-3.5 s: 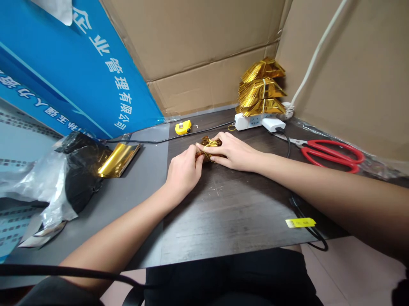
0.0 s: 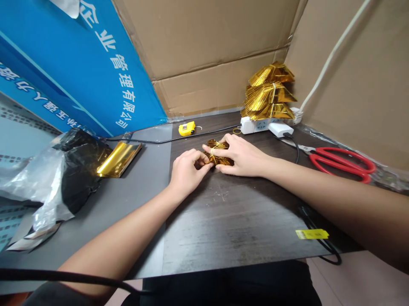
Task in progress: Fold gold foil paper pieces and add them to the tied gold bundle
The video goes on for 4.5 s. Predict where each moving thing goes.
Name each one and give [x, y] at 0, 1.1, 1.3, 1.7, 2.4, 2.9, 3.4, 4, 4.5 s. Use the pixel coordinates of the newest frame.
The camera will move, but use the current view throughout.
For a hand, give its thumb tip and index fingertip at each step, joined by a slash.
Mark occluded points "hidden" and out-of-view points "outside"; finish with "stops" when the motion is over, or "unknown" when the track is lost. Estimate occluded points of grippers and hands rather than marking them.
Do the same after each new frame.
left hand: [208, 165]/[204, 166] [208, 165]/[202, 166] [208, 164]/[202, 164] [209, 162]/[206, 155] [211, 164]/[210, 146] [214, 166]/[209, 145] [214, 165]/[209, 144] [214, 165]/[210, 144] [148, 150]/[150, 138]
right hand: [216, 167]/[201, 148] [220, 168]/[202, 148] [220, 168]/[202, 148] [221, 169]/[205, 151] [222, 169]/[217, 152] [212, 167]/[208, 140] [215, 161]/[208, 141] [220, 168]/[205, 142] [223, 159]/[212, 134]

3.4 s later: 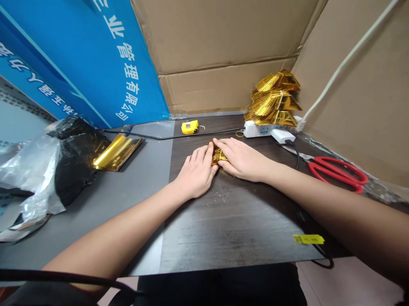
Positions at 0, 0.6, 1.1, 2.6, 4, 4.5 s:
gold foil sheet with white back: hidden hidden hidden [148, 166] [166, 162] [161, 176]
left hand: [216, 165]/[212, 144] [216, 166]/[213, 145] [151, 145]/[153, 133] [118, 165]/[123, 165] [151, 185]/[158, 183] [143, 177]/[151, 163]
right hand: [218, 161]/[212, 142] [221, 169]/[209, 142] [225, 160]/[216, 135] [196, 175]/[204, 103] [171, 180]/[173, 180] [164, 177]/[182, 178]

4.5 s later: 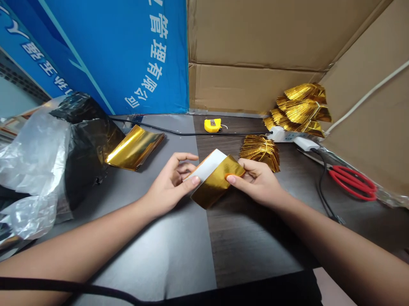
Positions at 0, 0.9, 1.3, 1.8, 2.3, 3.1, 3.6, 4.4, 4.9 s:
gold foil sheet with white back: [215, 178] [210, 200] [209, 203] [211, 199] [214, 201] [214, 202] [216, 207] [211, 201] [207, 190]
left hand: [202, 178]/[196, 162] [207, 185]/[206, 167] [205, 182]/[205, 170] [208, 184]/[203, 179] [208, 185]/[205, 183] [208, 185]/[205, 183] [208, 186]/[203, 186] [208, 184]/[201, 183] [202, 173]/[195, 174]
right hand: [224, 178]/[233, 180] [212, 191]/[209, 168] [210, 187]/[209, 174] [213, 182]/[221, 190] [213, 181]/[222, 192] [211, 181]/[220, 191] [210, 178]/[222, 190] [208, 182]/[227, 193] [208, 187]/[221, 198]

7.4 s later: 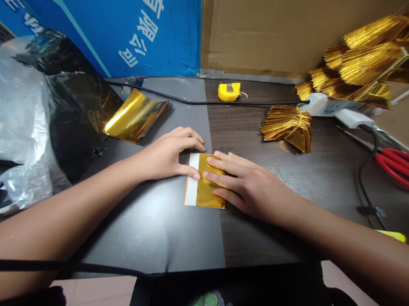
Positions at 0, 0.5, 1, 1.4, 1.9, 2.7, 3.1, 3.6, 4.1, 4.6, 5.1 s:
left hand: [204, 181]/[205, 154] [202, 180]/[205, 157] [202, 179]/[206, 159] [212, 171]/[205, 171] [215, 189]/[202, 182] [215, 199]/[202, 180] [210, 187]/[200, 179] [210, 197]/[201, 180] [208, 199]/[202, 181] [210, 203]/[202, 183] [209, 204]/[200, 186]
right hand: [217, 187]/[203, 175] [218, 185]/[199, 177] [220, 185]/[200, 176] [217, 188]/[204, 178] [217, 196]/[202, 180] [216, 204]/[202, 178] [217, 202]/[203, 174] [217, 201]/[202, 178] [216, 201]/[203, 178] [218, 206]/[202, 179] [222, 200]/[207, 167]

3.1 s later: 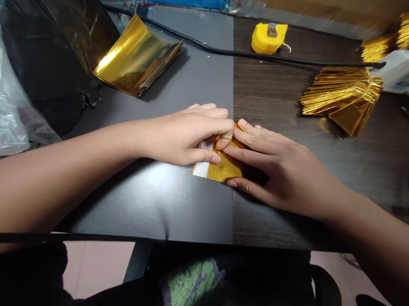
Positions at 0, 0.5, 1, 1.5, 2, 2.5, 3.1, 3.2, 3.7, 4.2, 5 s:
gold foil sheet with white back: [221, 158] [222, 158] [222, 158] [223, 159] [224, 161] [226, 152] [225, 152] [226, 152] [236, 151] [238, 151] [239, 154]
left hand: [226, 160]/[214, 150] [223, 172]/[215, 152] [221, 173]/[216, 152] [222, 179]/[215, 155] [221, 179]/[211, 158] [209, 155]/[221, 151] [216, 153]/[214, 148] [223, 154]/[216, 144] [227, 161]/[226, 133] [221, 162]/[213, 159] [204, 160]/[215, 165]
right hand: [231, 178]/[218, 145] [230, 178]/[216, 149] [230, 178]/[216, 149] [230, 183]/[215, 151] [237, 177]/[225, 136] [243, 161]/[231, 152] [238, 165]/[230, 162] [238, 164]/[231, 162] [230, 165]/[234, 131] [230, 166]/[244, 152] [268, 168]/[249, 167]

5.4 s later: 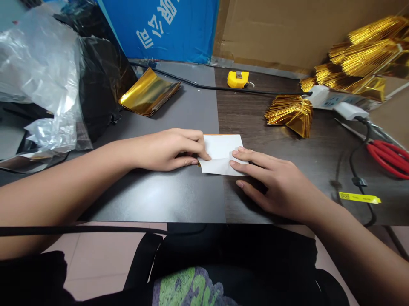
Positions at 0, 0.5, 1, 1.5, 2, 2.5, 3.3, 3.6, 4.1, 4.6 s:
gold foil sheet with white back: [222, 154] [219, 159] [221, 206] [214, 156] [213, 145] [209, 122] [208, 114] [209, 113] [209, 118] [209, 120]
left hand: [198, 159]/[209, 165] [190, 156]/[212, 161] [191, 162]/[209, 177] [183, 119]/[208, 130] [206, 138]/[198, 130] [198, 117]/[186, 118] [193, 114]/[184, 115] [191, 112]/[181, 113] [191, 111]/[174, 115] [192, 110]/[170, 115]
right hand: [240, 179]/[230, 167] [220, 187]/[214, 164] [236, 224]/[218, 214] [209, 146]/[222, 144] [210, 141]/[219, 119] [220, 123]/[225, 124] [227, 115]/[234, 120] [227, 117]/[235, 122] [225, 114]/[239, 123] [227, 109]/[249, 124]

